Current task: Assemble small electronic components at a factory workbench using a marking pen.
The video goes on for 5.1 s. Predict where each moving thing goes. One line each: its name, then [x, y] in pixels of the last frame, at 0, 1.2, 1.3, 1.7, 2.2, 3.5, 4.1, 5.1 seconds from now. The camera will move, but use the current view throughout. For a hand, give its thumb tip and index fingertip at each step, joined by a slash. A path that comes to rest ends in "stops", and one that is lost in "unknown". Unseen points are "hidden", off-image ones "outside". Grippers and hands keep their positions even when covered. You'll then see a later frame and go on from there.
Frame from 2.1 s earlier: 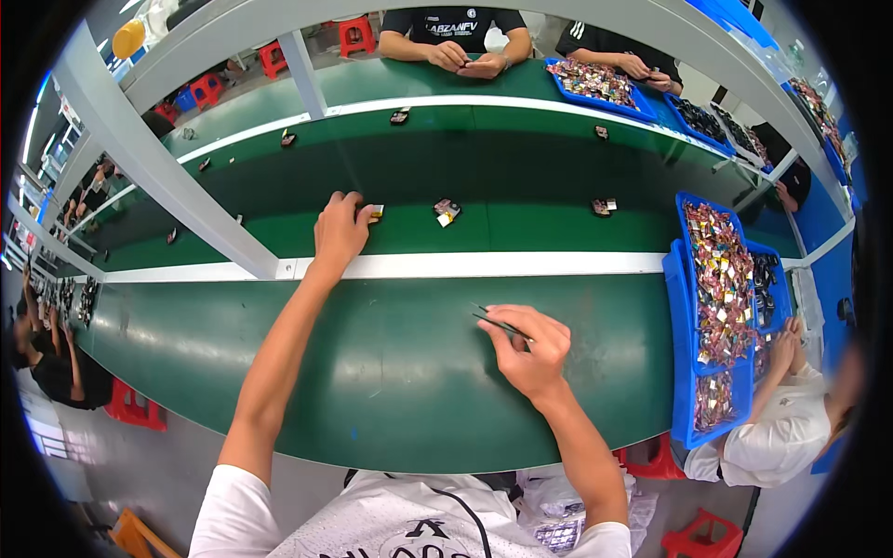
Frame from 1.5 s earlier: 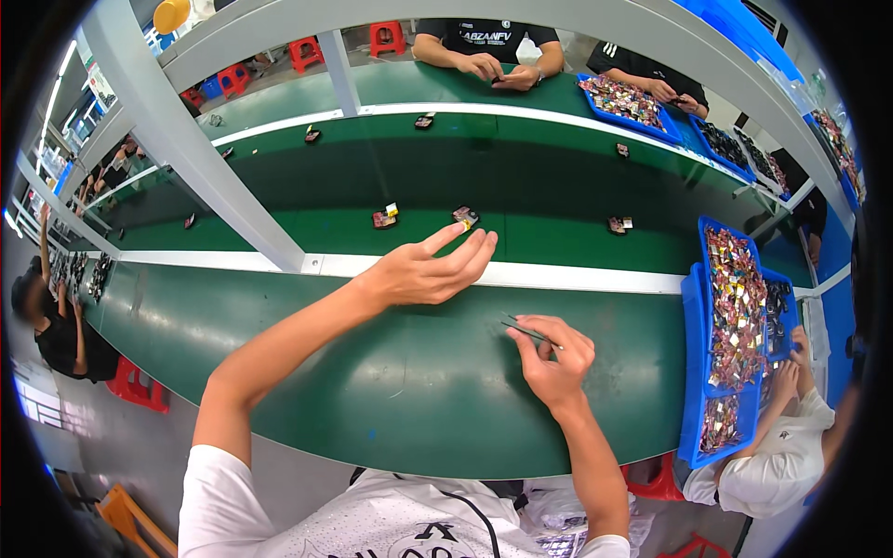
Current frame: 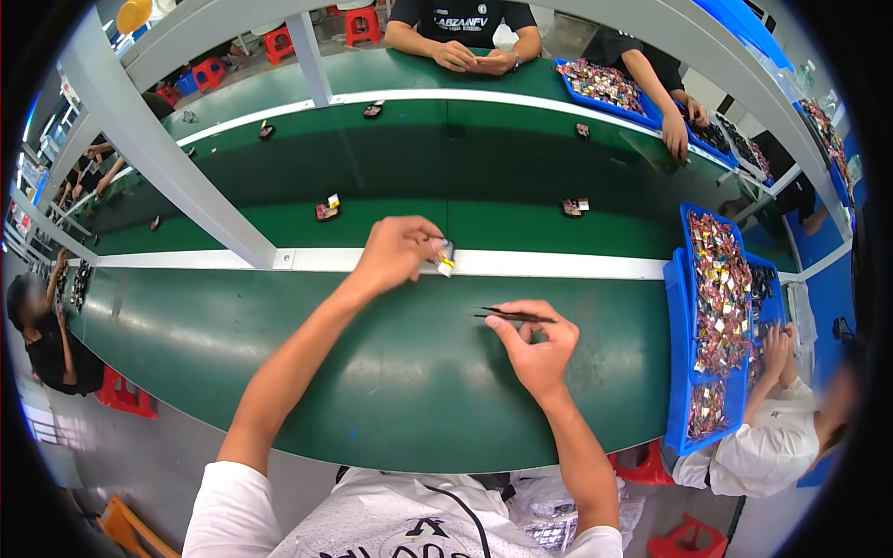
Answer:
black tweezers: [516, 315] [518, 309] [518, 309] [518, 310] [520, 311] [510, 324] [514, 319] [495, 339]
small black electronic module: [442, 258] [468, 304] [467, 305] [468, 305] [468, 304] [462, 307] [460, 305] [461, 313]
left hand: [440, 242]/[439, 240] [468, 302]/[472, 293] [467, 301]/[472, 295] [467, 305]/[471, 293] [464, 303]/[472, 290] [461, 298]/[472, 294] [459, 295]/[471, 293] [468, 306]/[473, 305]
right hand: [496, 316]/[505, 311] [496, 313]/[505, 307] [496, 314]/[504, 306] [493, 314]/[502, 304] [494, 314]/[502, 308] [484, 322]/[493, 317] [486, 320]/[497, 314] [478, 332]/[480, 332]

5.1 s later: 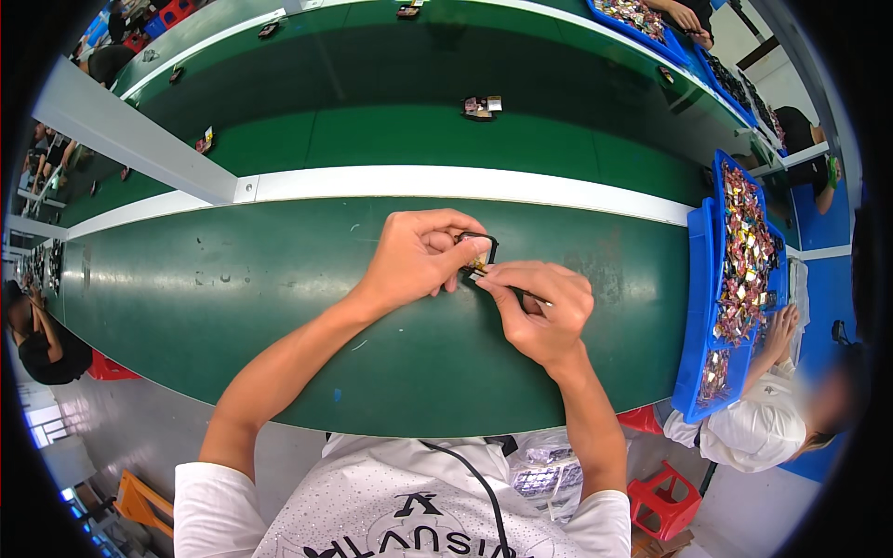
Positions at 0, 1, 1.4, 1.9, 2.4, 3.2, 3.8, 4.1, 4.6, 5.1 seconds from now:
black tweezers: [513, 287] [510, 273] [540, 255] [539, 232] [543, 244] [543, 251] [542, 250] [542, 249] [541, 260] [535, 267]
small black electronic module: [477, 257] [480, 248] [342, 99] [308, 113] stops
small black electronic module: [481, 107] [481, 107] [481, 107] [432, 102] [419, 114] [485, 244] [488, 243] [488, 244] [489, 250] [487, 252]
left hand: [477, 241]/[482, 238] [472, 231]/[472, 222] [344, 87]/[332, 83] [415, 87]/[413, 86] [408, 101]/[401, 100] [473, 236]/[476, 231] [475, 238]/[480, 227] [476, 238]/[481, 227] [474, 236]/[484, 231] [473, 237]/[486, 233]
right hand: [491, 276]/[496, 278] [490, 266]/[496, 265] [512, 250]/[526, 241] [519, 230]/[531, 226] [519, 241]/[532, 237] [512, 250]/[523, 248] [509, 251]/[522, 246] [511, 252]/[523, 247] [509, 261]/[522, 255] [500, 264]/[512, 260]

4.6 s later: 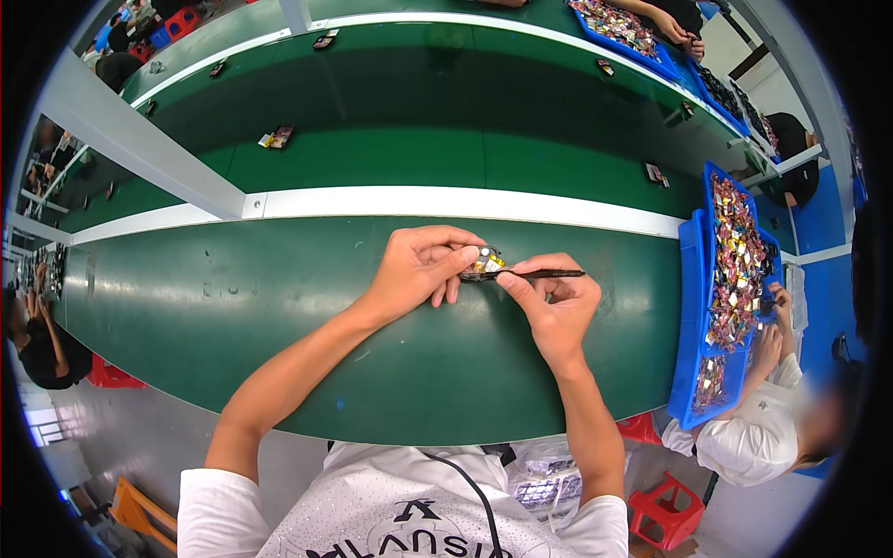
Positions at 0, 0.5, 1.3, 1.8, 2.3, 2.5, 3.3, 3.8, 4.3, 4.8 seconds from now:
black tweezers: [534, 273] [528, 280] [524, 279] [518, 281] [518, 293] [512, 300] [502, 280] [491, 292] [491, 288] [530, 265]
small black electronic module: [484, 264] [482, 266] [480, 266] [478, 261] [480, 262] [478, 260] [340, 123] [312, 138] stops
small black electronic module: [656, 174] [656, 174] [656, 174] [656, 174] [656, 174] [656, 174] [656, 174] [656, 174] [659, 163] [496, 284]
left hand: [471, 252]/[481, 247] [470, 252]/[483, 249] [470, 249]/[482, 250] [465, 243]/[480, 243] [471, 257]/[482, 246] [474, 261]/[479, 247] [335, 108]/[333, 102] [587, 146]/[573, 140] [565, 145]/[549, 142] [463, 238]/[457, 239]
right hand: [504, 275]/[516, 269] [495, 278]/[507, 274] [495, 278]/[506, 273] [493, 280]/[506, 273] [490, 285]/[499, 285] [487, 286]/[492, 287] [490, 270]/[499, 269] [478, 281]/[485, 278] [477, 280]/[486, 278] [501, 269]/[514, 262]

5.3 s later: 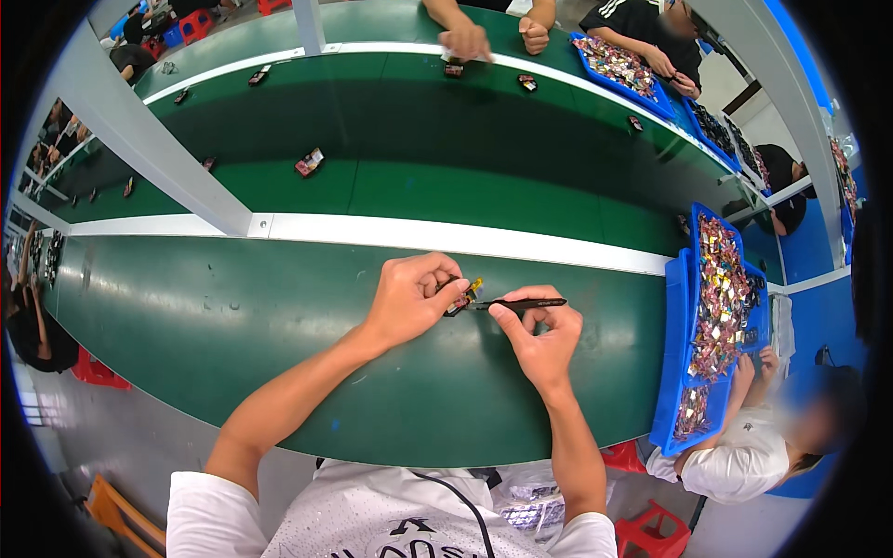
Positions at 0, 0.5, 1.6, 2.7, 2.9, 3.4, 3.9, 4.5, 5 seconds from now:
black tweezers: [520, 303] [520, 301] [531, 296] [519, 322] [517, 321] [514, 315] [516, 310] [510, 325] [503, 333]
left hand: [461, 282]/[454, 280] [466, 289]/[461, 284] [461, 286]/[476, 277] [459, 278]/[471, 278] stops
right hand: [495, 305]/[508, 298] [493, 306]/[505, 297] [505, 302]/[515, 292] [485, 313]/[497, 310] [483, 313]/[495, 310] [484, 310]/[495, 307] [486, 308]/[498, 303] [479, 317]/[489, 314] [475, 320]/[481, 321]

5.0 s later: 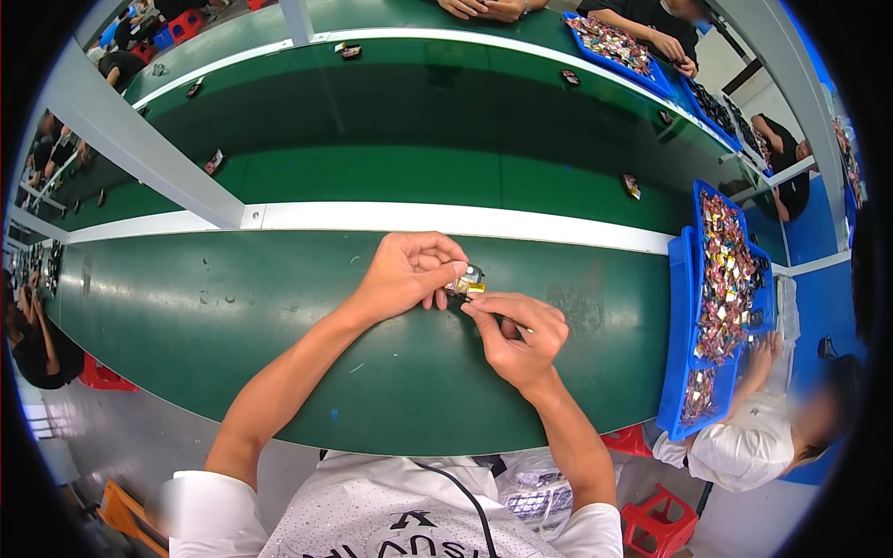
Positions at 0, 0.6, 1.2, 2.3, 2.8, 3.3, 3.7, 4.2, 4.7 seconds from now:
black tweezers: [502, 315] [502, 310] [490, 308] [485, 289] [488, 286] [512, 276] [518, 273] [515, 277] [523, 273]
small black electronic module: [466, 283] [464, 274] [449, 269] [300, 154] stops
small black electronic module: [631, 186] [631, 186] [631, 186] [631, 186] [680, 191] [515, 248] [478, 255] [478, 259] [482, 261]
left hand: [461, 266]/[464, 265] [462, 273]/[464, 263] [459, 269]/[459, 260] [567, 152]/[567, 149] [569, 167]/[561, 165] [457, 226]/[455, 225] [458, 248]/[458, 242] [467, 258]/[468, 249] [470, 261]/[471, 249]
right hand: [473, 303]/[479, 304] [470, 299]/[482, 296] [465, 293]/[474, 293] [475, 281]/[484, 280] [475, 278]/[485, 277] [488, 276]/[501, 287] [496, 275]/[509, 269] stops

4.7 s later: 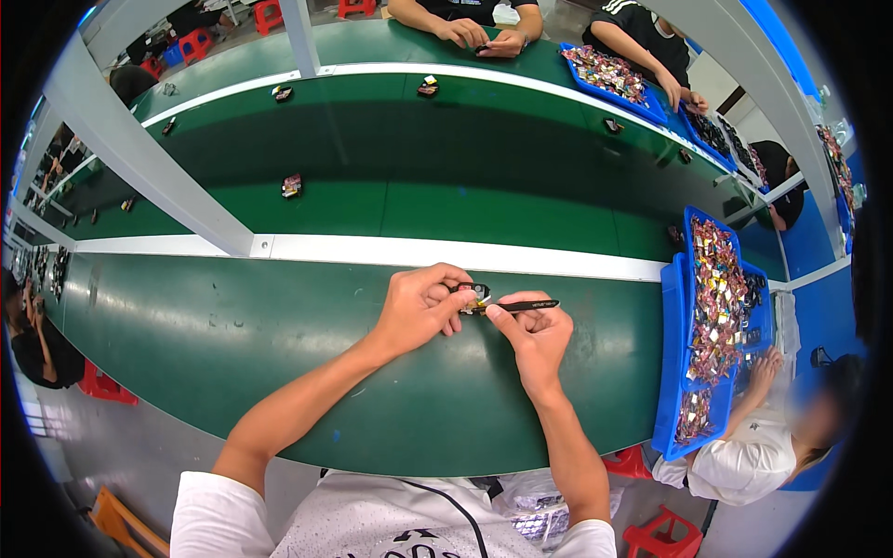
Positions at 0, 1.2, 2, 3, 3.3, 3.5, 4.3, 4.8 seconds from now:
black tweezers: [518, 306] [517, 318] [516, 322] [507, 325] [508, 322] [513, 326] [506, 331] [502, 332]
right hand: [493, 306]/[503, 302] [487, 315]/[497, 310] [484, 318]/[496, 312] [481, 322]/[493, 314] [483, 319]/[493, 313] [484, 319]/[493, 315] [486, 318]/[490, 320] [487, 319]/[487, 322]

